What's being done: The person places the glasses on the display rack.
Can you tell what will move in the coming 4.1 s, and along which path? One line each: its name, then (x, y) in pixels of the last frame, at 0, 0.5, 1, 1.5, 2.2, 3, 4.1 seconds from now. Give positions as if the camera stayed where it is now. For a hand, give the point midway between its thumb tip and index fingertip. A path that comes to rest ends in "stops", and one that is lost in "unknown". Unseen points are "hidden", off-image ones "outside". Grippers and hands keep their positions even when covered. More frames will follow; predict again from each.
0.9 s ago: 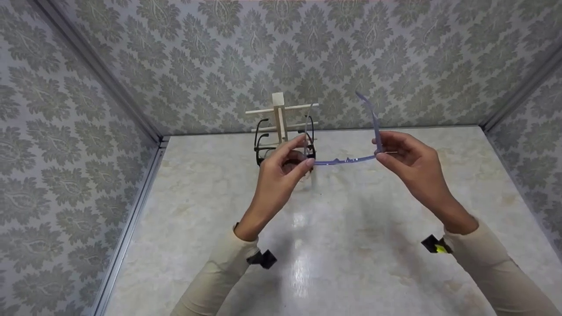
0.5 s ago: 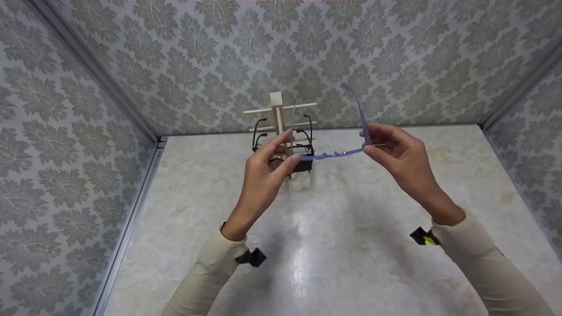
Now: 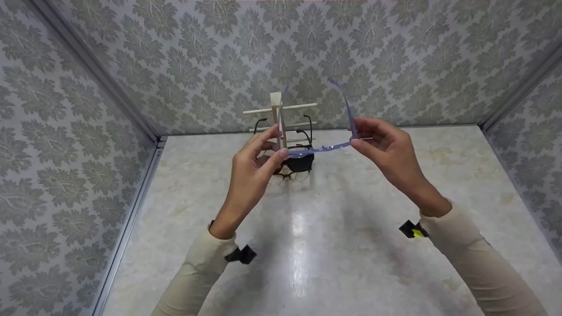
purple-framed glasses: (320, 149) (304, 145) (290, 141) (281, 135) stops
left hand: (278, 137) (264, 132) (252, 128) (243, 121) (241, 116) (244, 117) (239, 125)
right hand: (347, 132) (334, 126) (321, 120) (311, 116) (305, 114) (303, 114) (316, 123)

